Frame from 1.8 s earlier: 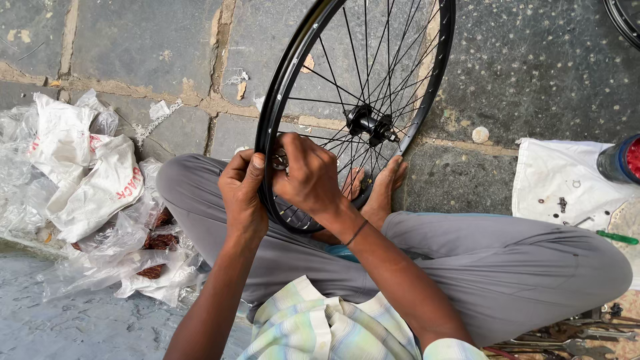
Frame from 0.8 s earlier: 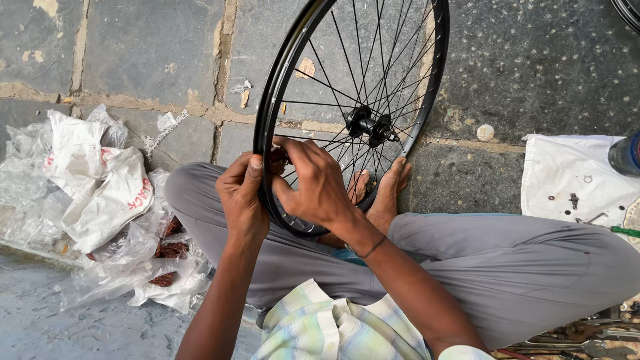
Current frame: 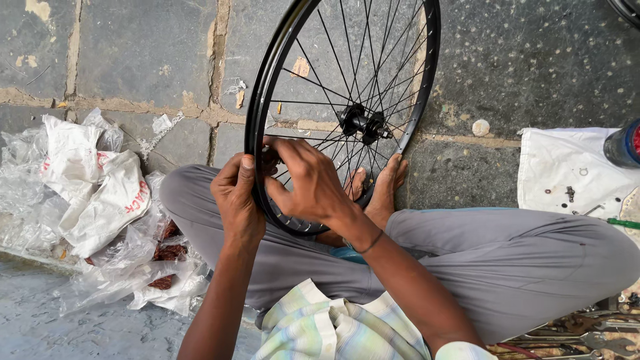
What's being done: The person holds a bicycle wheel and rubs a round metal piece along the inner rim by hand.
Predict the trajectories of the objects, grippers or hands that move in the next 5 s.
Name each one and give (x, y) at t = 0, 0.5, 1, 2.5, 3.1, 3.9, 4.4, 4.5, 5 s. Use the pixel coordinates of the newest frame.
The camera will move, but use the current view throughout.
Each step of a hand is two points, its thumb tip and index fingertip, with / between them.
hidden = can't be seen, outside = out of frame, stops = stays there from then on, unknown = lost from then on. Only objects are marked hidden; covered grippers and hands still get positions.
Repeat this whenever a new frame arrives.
black spoked bicycle wheel: (352, 113) (351, 118) (353, 113) (338, 113) (339, 112) (342, 116) stops
round metal spoke key: (269, 156) (267, 157) (271, 159) (277, 182) (271, 177) (266, 182) (335, 205) (335, 205) (330, 198)
left hand: (247, 159)/(261, 156) (245, 157)/(263, 154) (251, 155)/(261, 154) (256, 176)/(268, 174) (256, 176)/(270, 166) (256, 173)/(274, 171) (251, 176)/(262, 163) (251, 178)/(264, 163) (265, 180)/(276, 160)
right hand: (275, 176)/(272, 148) (268, 183)/(278, 175) (272, 164)/(282, 149) (281, 181)/(286, 160) (283, 190)/(288, 176) (282, 189)/(284, 150) (383, 136)/(387, 125) (406, 148)/(409, 142) (372, 212)/(363, 199)

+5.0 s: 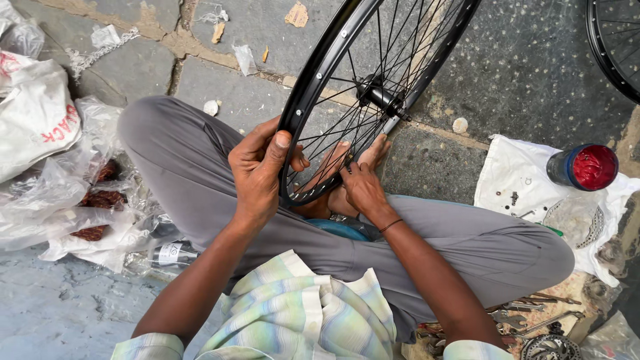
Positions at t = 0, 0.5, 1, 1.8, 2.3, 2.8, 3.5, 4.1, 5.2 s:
round metal spoke key: (349, 169) (345, 161) (324, 138) (304, 137) (309, 134) (325, 119) (289, 114) (291, 114) (309, 112)
left hand: (284, 137)/(293, 117) (273, 136)/(282, 114) (271, 134)/(276, 114) (275, 133)/(283, 136) (275, 125)/(287, 123) (271, 92)/(269, 125) (257, 108)/(261, 104) (258, 112)/(261, 109) (275, 108)/(283, 102)
right hand: (350, 187)/(343, 173) (355, 160)/(342, 164) (307, 158)/(315, 146) (294, 162)/(291, 127) (292, 137)/(305, 132) (303, 126)/(308, 121) (279, 123)/(282, 93) (278, 123)/(285, 102) (286, 119)/(305, 88)

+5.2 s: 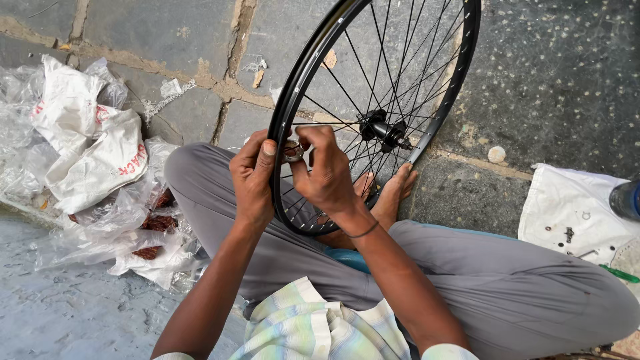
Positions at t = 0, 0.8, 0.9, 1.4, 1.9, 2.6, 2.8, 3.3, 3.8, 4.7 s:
black spoked bicycle wheel: (376, 118) (372, 124) (376, 124) (379, 119) (374, 119) (375, 119) (377, 117) (376, 118) (385, 118) (388, 114)
round metal spoke key: (292, 151) (320, 145) (310, 164) (300, 160) (295, 158) (297, 153) (299, 153) (304, 146) (316, 148) (301, 150)
left hand: (270, 147)/(282, 139) (273, 141)/(283, 168) (278, 155)/(289, 176) (277, 155)/(285, 157) (272, 146)/(284, 154) (277, 149)/(298, 147) (282, 141)/(294, 145) (281, 141)/(301, 141) (291, 142)/(310, 138) (278, 143)/(283, 151)
right hand: (283, 155)/(298, 127) (318, 159)/(334, 139) (319, 163)/(320, 142) (302, 161)/(310, 137) (301, 184)/(298, 158) (298, 165)/(305, 158) (298, 158)/(307, 152) (309, 156)/(310, 150) (306, 147)/(319, 139) (305, 173)/(302, 137)

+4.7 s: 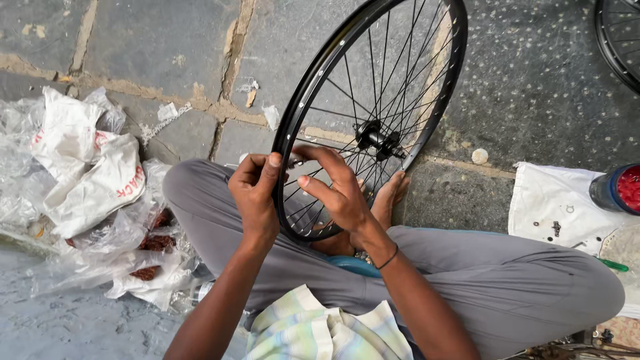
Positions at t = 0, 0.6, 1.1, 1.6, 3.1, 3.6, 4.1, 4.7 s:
round metal spoke key: (295, 162) (288, 161) (291, 158) (293, 160) (299, 159) (301, 171) (318, 181) (299, 180)
left hand: (274, 157)/(279, 165) (271, 157)/(276, 163) (269, 159)/(280, 154) (270, 155)/(273, 151) (276, 158)/(291, 157) (283, 156)/(288, 149) (283, 176)/(289, 197) (276, 180)/(289, 179)
right hand: (300, 182)/(296, 150) (296, 163)/(285, 153) (296, 191)/(299, 152) (296, 180)/(298, 155) (298, 174)/(306, 157) (299, 175)/(304, 169) (319, 184)/(321, 165) (295, 194)/(299, 174)

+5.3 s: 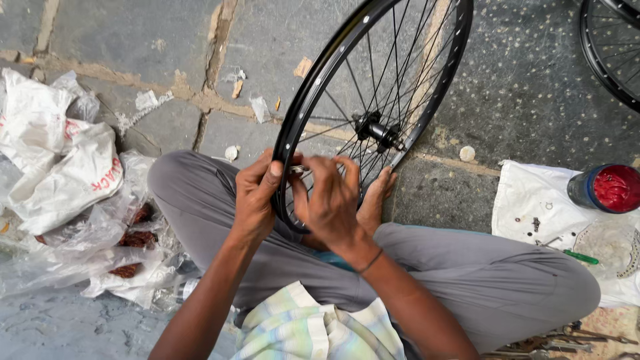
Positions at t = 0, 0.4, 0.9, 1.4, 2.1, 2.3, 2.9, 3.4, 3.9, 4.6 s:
round metal spoke key: (298, 169) (301, 160) (301, 163) (293, 141) (295, 142) (296, 142) (296, 147) (300, 142) (313, 138) (307, 136)
left hand: (280, 165)/(294, 159) (279, 151)/(291, 156) (279, 157)/(293, 163) (271, 134)/(274, 139) (272, 138)/(275, 134) (273, 140)/(292, 135) (279, 147)/(291, 144) (279, 136)/(292, 135) (284, 137)/(284, 123) (262, 99)/(283, 126)
right hand: (297, 176)/(306, 166) (297, 168)/(305, 153) (294, 179)/(305, 163) (303, 156)/(298, 123) (295, 142)/(303, 135) (292, 157)/(305, 152) (296, 168)/(308, 162) (301, 142)/(303, 126) (314, 138)/(326, 116) (297, 154)/(308, 145)

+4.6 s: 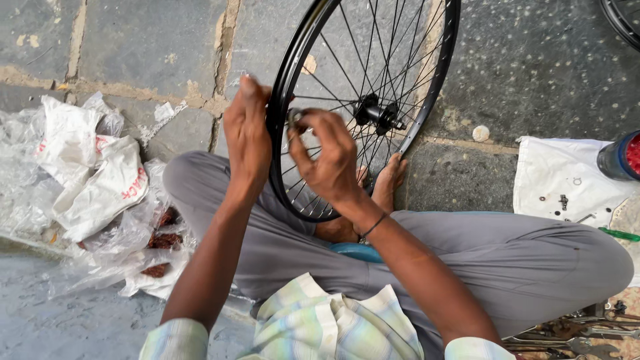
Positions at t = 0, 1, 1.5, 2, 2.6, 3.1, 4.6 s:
black spoked bicycle wheel: (370, 103) (360, 100) (365, 100) (363, 93) (357, 95) (364, 85) (362, 92)
round metal spoke key: (296, 119) (279, 149) (289, 146) (289, 137) (282, 150) (287, 153) (284, 137)
left hand: (246, 84)/(272, 111) (251, 139)/(262, 151) (266, 149)/(282, 140) (269, 130)/(282, 136) (258, 145)/(276, 141) (265, 148)/(274, 147) (258, 134)/(262, 132)
right hand: (287, 138)/(297, 128) (283, 172)/(276, 135) (283, 150)/(297, 134) (299, 141)/(301, 122) (284, 160)/(295, 127) (287, 160)/(290, 148) (288, 156)/(287, 129)

